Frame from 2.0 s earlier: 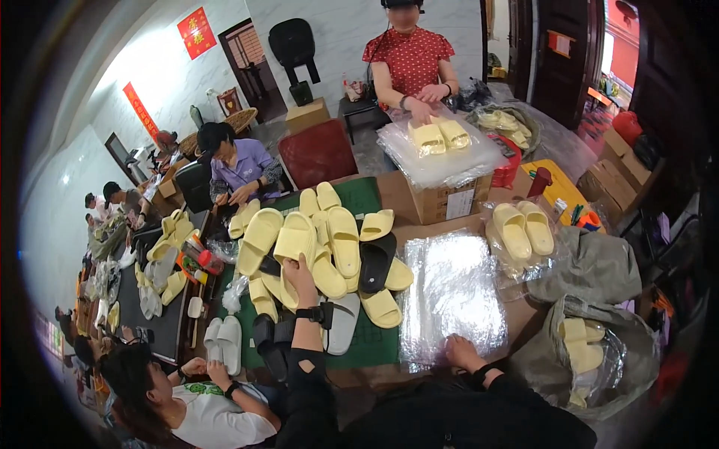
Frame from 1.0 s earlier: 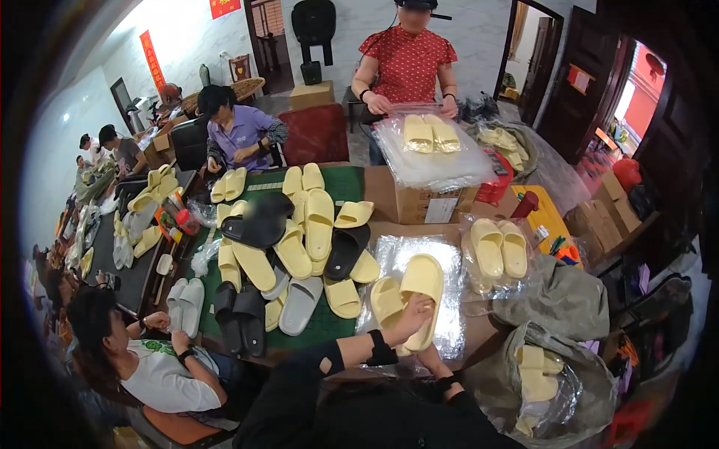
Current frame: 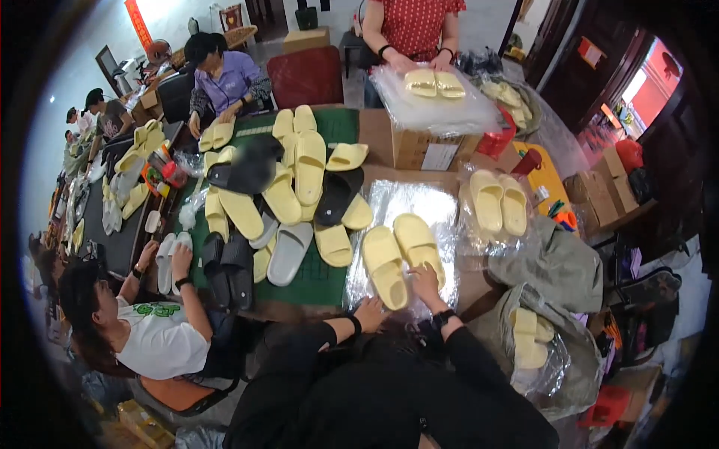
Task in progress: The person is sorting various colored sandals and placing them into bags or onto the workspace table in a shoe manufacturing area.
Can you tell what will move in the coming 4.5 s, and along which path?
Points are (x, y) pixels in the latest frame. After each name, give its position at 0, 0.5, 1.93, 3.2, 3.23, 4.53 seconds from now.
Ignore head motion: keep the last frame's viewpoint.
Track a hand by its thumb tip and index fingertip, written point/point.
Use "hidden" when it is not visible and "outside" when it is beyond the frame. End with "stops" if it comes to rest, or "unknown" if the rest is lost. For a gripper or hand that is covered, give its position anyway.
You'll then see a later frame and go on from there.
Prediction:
pair of yellow sandals: (403, 258) (401, 258) (409, 323) (411, 323) (412, 323) (405, 250)
left hand: (380, 322)/(388, 311) (372, 325)/(383, 312) (379, 287)/(390, 275) (396, 262)/(400, 255) (396, 263)/(401, 255) (379, 301)/(393, 287)
right hand: (414, 277)/(409, 272) (395, 265)/(399, 261) (422, 322)/(412, 316) (426, 323)/(420, 316) (427, 323)/(421, 317) (402, 273)/(409, 253)

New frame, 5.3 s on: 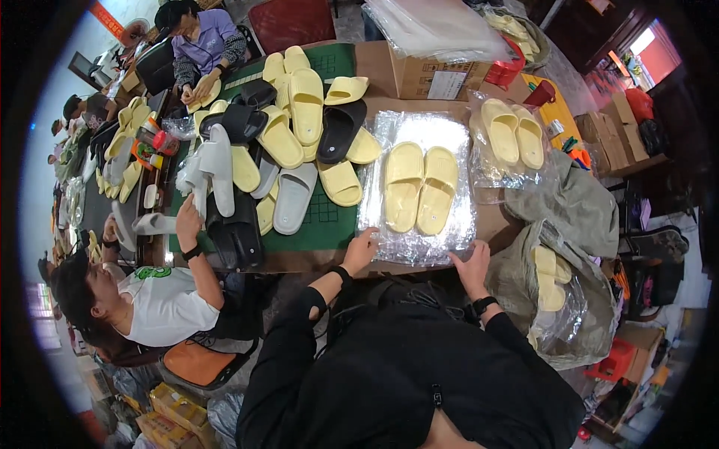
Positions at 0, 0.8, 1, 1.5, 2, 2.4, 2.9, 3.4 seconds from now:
left hand: (376, 244)/(377, 230) (369, 247)/(377, 231) (369, 246)/(376, 237) (368, 253)/(379, 243) (376, 237)/(376, 236) (375, 224)/(377, 227) (371, 215)/(377, 223) (375, 217)/(373, 223)
right hand: (457, 250)/(471, 243) (461, 260)/(455, 248) (460, 259)/(455, 249) (461, 262)/(456, 250) (456, 246)/(456, 244) (460, 235)/(457, 239) (464, 219)/(458, 231) (454, 220)/(455, 231)

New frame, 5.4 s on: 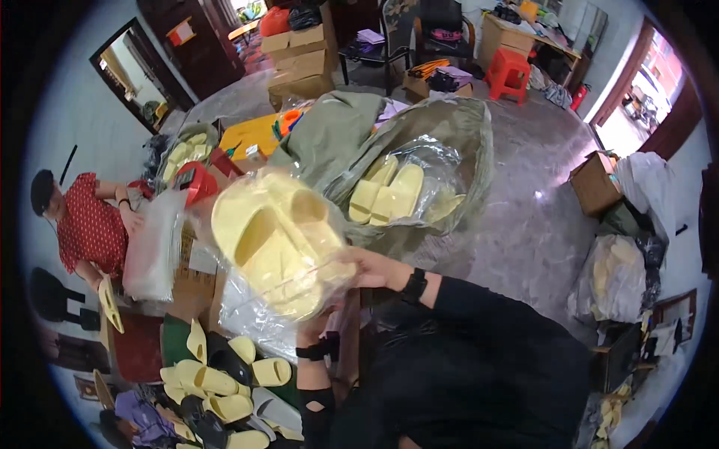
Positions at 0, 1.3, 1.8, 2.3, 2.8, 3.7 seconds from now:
pair of yellow sandals: (279, 242) (374, 195) (374, 195) (374, 195) hidden hidden
clear plastic bag: (281, 249) (377, 197) (377, 197) (377, 197) hidden hidden
bagged pair of yellow sandals: (241, 214) (241, 214) (238, 213) (257, 175) (442, 172) (410, 193)
left hand: (318, 295)/(328, 288) (411, 264)/(407, 244) (283, 328)/(269, 318) outside (438, 184)/(426, 171) (337, 251)/(329, 237)
right hand: (337, 256)/(323, 256) (284, 230)/(292, 239) (239, 234)/(234, 234) (336, 61)/(312, 69) (505, 127)/(503, 134) (437, 138)/(436, 142)

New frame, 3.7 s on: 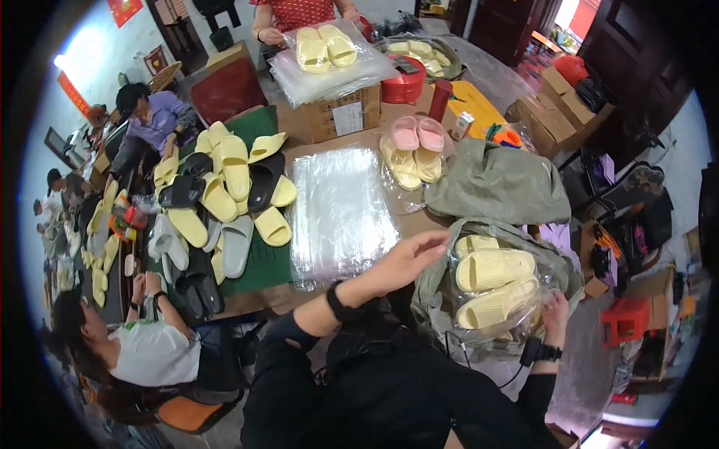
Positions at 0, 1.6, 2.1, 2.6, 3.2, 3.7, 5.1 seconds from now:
bagged pair of pink sandals: (417, 134) (411, 137) (415, 140) (415, 136) (498, 179) (608, 260) (456, 271)
bagged pair of yellow sandals: (412, 164) (412, 164) (400, 164) (395, 157) (420, 120) (568, 222) (510, 254)
green woven sack: (494, 292) (494, 292) (494, 292) (494, 292) (494, 292) (481, 284) (512, 277)
right hand: (556, 291)/(553, 292) (414, 148)/(408, 138) (420, 193)/(407, 179) (412, 177)/(411, 175) (483, 111)/(483, 111) (565, 272)/(568, 269) (492, 310)/(486, 302)

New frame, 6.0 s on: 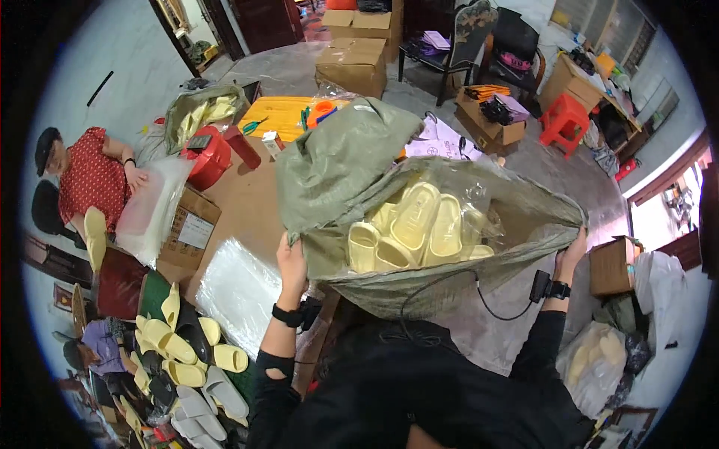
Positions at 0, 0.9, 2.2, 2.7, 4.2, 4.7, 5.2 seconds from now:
green woven sack: (433, 238) (423, 232) (344, 273) stops
gray sandal: hidden hidden (201, 419) (201, 419) (188, 354) (166, 312) (176, 295)
black sandal: (193, 342) (193, 342) (193, 342) (193, 342) (206, 325) (177, 278) (186, 288)
left hand: (303, 241)/(306, 229) (341, 272)/(333, 260) (302, 405)/(286, 402) (299, 395)/(290, 397) (187, 349)/(188, 344) (168, 320)/(159, 319) (202, 410)/(208, 432)
right hand: (578, 225)/(572, 220) (521, 208)/(537, 189) (295, 411)/(288, 409) (285, 350)/(275, 345) (207, 320)/(210, 321) (174, 277)/(178, 261) (216, 355)/(206, 342)

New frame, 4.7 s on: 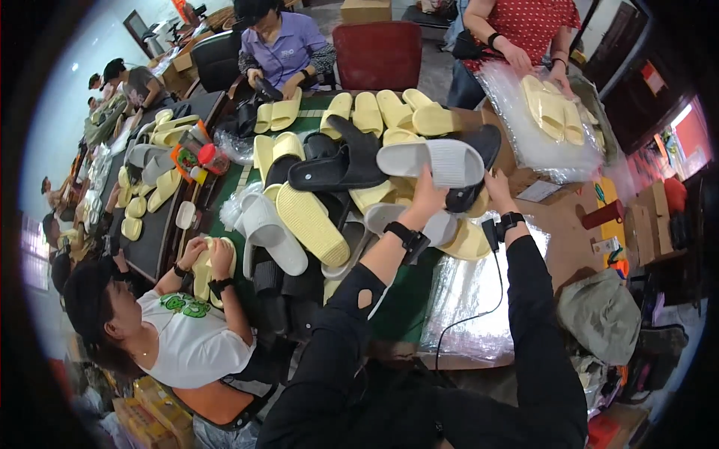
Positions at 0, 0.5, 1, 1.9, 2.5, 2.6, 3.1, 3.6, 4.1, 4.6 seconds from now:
stack of clear plastic bags: (483, 290) (483, 290) (483, 290) (483, 290) (483, 290) (483, 290) (482, 284) (471, 283) (506, 292) (518, 292)
gray sandal: (431, 162) (457, 174) stops
pair of gray sandals: (270, 231) (262, 228) (288, 196) (407, 161) stops
pair of black sandals: (283, 292) (283, 292) (283, 292) (297, 282) (315, 299) (327, 271) (350, 188) stops
black sandal: (474, 166) (476, 187) stops
yellow sandal: (466, 239) (466, 239) (466, 239) (466, 239) (466, 239) (466, 239) (466, 239) (466, 239) (459, 233) (425, 242)
left hand: (448, 185)/(433, 163) (301, 235)/(268, 247) (311, 214)/(291, 202) (294, 277)/(284, 280) (297, 309)/(297, 306) (305, 286)/(306, 280) (433, 260)/(418, 242) (441, 246)/(432, 243) (448, 234)/(444, 235) (419, 246)/(407, 246)
right hand: (482, 168)/(494, 165) (424, 264)/(435, 245) (419, 322)/(420, 313) (419, 329)/(418, 323) (433, 330)/(433, 327) (436, 330)/(436, 326) (513, 309)/(532, 306) (498, 304)/(495, 305) (540, 314)/(553, 307) (490, 256)/(504, 243)

